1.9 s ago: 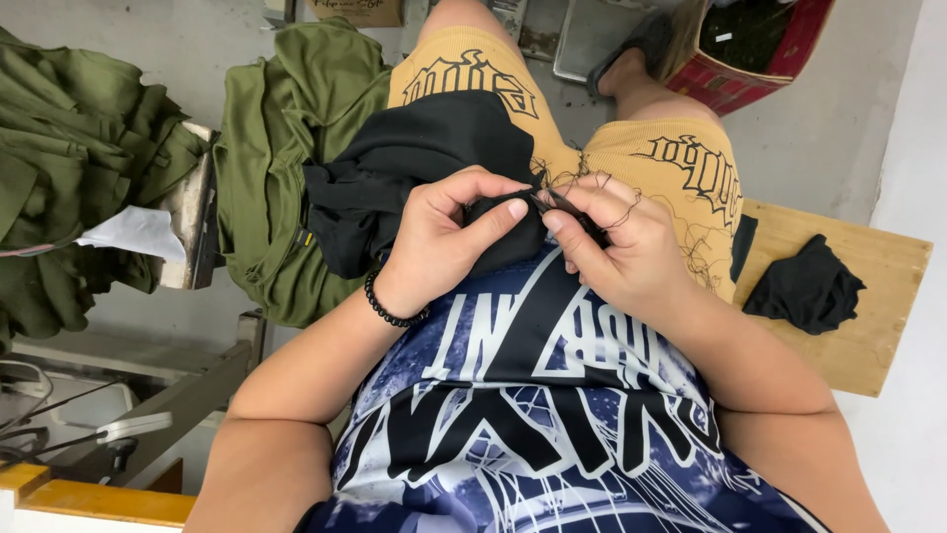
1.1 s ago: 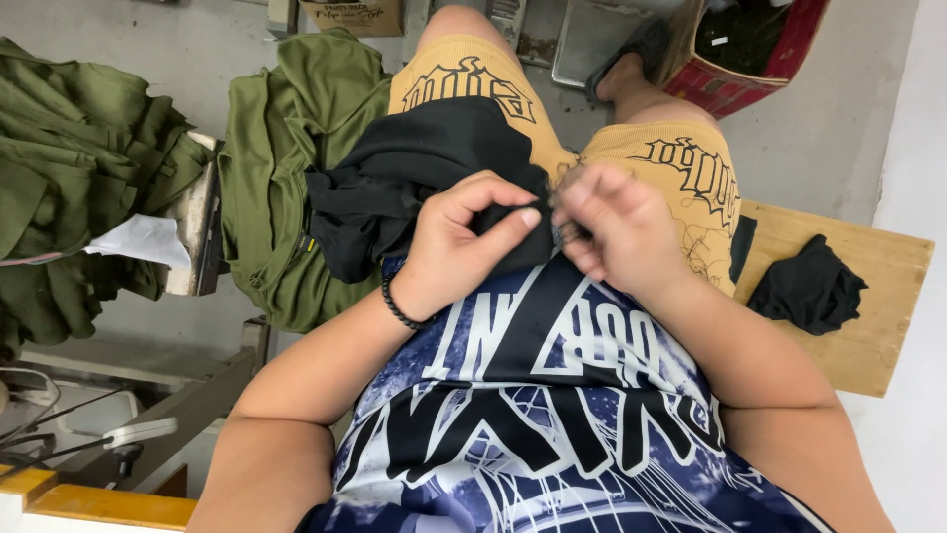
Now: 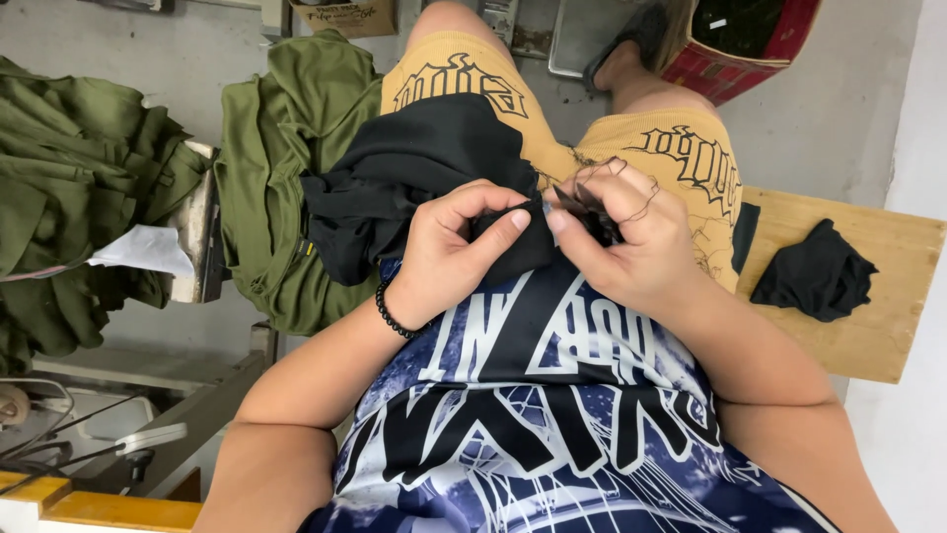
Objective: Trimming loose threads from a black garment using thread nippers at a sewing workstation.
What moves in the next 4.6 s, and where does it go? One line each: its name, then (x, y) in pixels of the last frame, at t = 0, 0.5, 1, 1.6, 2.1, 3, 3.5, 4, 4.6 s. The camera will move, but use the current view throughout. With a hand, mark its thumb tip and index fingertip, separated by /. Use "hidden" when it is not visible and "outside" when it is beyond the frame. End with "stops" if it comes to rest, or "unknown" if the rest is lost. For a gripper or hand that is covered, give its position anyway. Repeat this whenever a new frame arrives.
black thread nippers: (590, 212) (577, 226) (577, 224) (577, 223) (584, 218) (590, 199) (587, 200) (587, 156) (885, 28)
left hand: (522, 214)/(529, 205) (519, 209)/(529, 195) (521, 209)/(530, 195) (521, 207)/(531, 196) (526, 212)/(535, 205) (537, 224)/(544, 211) (536, 225)/(544, 213) (502, 230)/(508, 171) (514, 229)/(512, 193)
right hand: (557, 205)/(562, 199) (553, 226)/(548, 206) (553, 222)/(548, 202) (554, 223)/(547, 203) (556, 213)/(562, 213) (560, 217)/(554, 210) (558, 225)/(560, 222) (520, 238)/(539, 200) (807, 32)/(776, 69)

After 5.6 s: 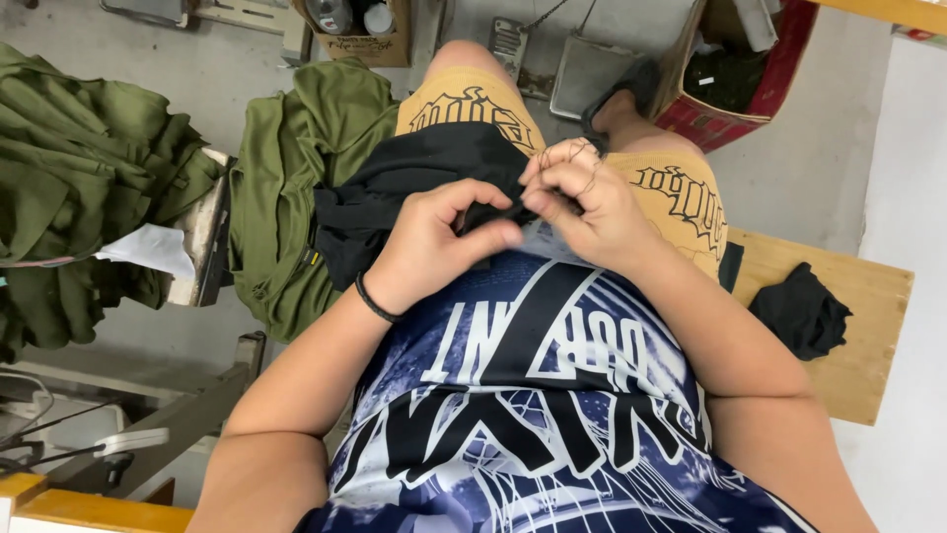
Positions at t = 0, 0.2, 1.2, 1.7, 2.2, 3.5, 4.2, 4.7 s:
black thread nippers: (565, 200) (555, 199) (565, 237) (573, 240) (573, 243) (587, 245) (580, 213) (583, 224)
left hand: (513, 219)/(507, 204) (510, 208)/(506, 192) (505, 208)/(517, 207) (515, 214)/(526, 218) (505, 211)/(519, 222) (513, 230)/(527, 237) (507, 218)/(522, 218) (489, 196)/(498, 205)
right hand: (522, 200)/(529, 198) (524, 195)/(521, 201) (551, 233)/(537, 212) (555, 229)/(543, 225) (556, 233)/(538, 222) (551, 236)/(548, 264) (542, 230)/(529, 183) (551, 203)/(556, 202)

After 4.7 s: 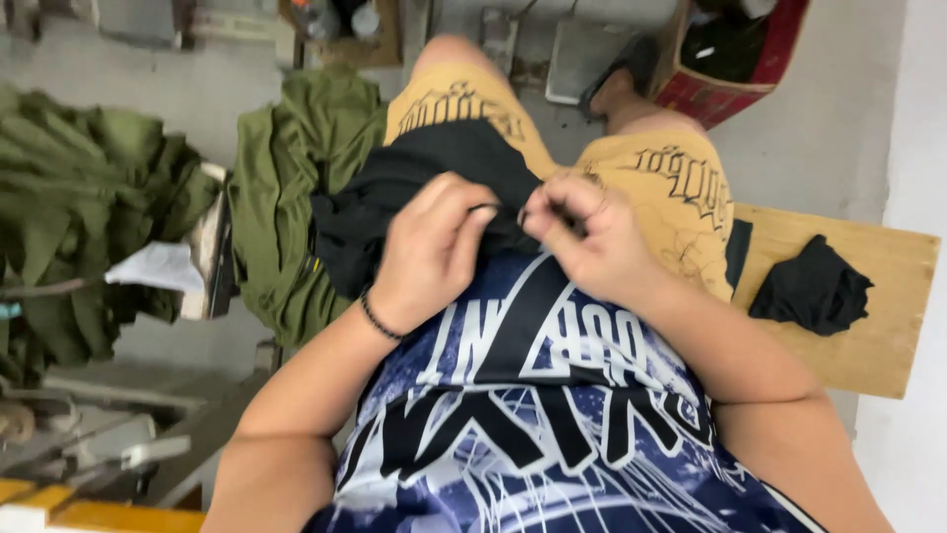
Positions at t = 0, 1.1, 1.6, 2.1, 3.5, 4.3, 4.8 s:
black thread nippers: (570, 219) (584, 159) (584, 187) (582, 198) (590, 167) (566, 218) (568, 218)
left hand: (468, 200)/(478, 207) (517, 203)/(515, 175) (513, 209)/(517, 199) (523, 215)/(522, 207) (515, 209)/(522, 199) stops
right hand: (536, 201)/(540, 199) (535, 170)/(537, 158) (532, 196)/(540, 186) (533, 203)/(541, 181) (572, 182)/(566, 161) (551, 220)/(536, 201) (551, 213)/(538, 202)

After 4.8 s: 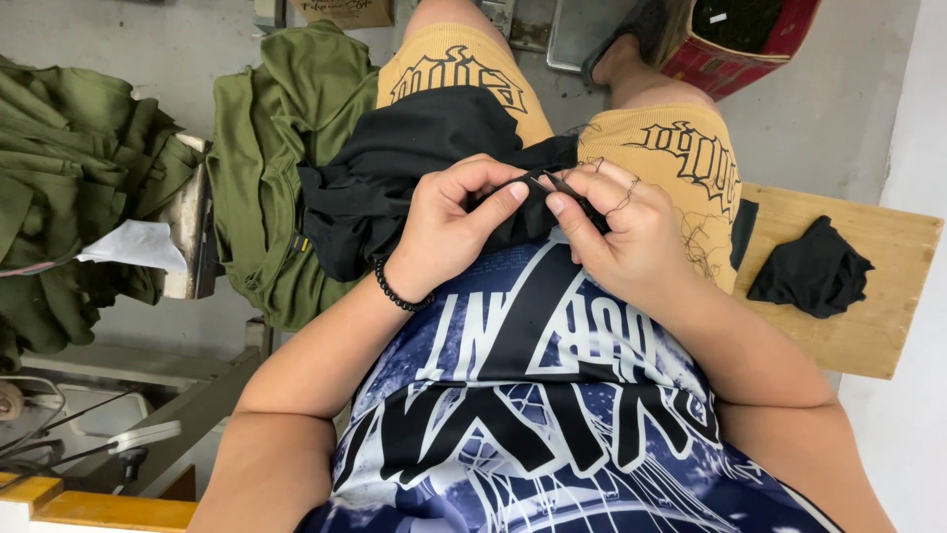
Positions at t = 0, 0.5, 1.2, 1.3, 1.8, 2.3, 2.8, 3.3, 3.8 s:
black thread nippers: (579, 200) (592, 156) (574, 158) (569, 148) (580, 127) (556, 193) (559, 193) (561, 191) hidden
left hand: (523, 188)/(534, 178) (515, 178)/(530, 166) (471, 156)/(496, 143) (489, 159)/(505, 137) (495, 164)/(505, 161) (493, 161)/(507, 162) (502, 175)/(509, 170) (516, 183)/(519, 173) (510, 182)/(518, 173)
right hand: (560, 194)/(546, 181) (579, 166)/(557, 154) (528, 171)/(539, 171) (529, 159)/(540, 162) (553, 120)/(548, 111) (543, 188)/(523, 163) (543, 189)/(525, 166) (550, 184)/(532, 168) (564, 166)/(541, 135)

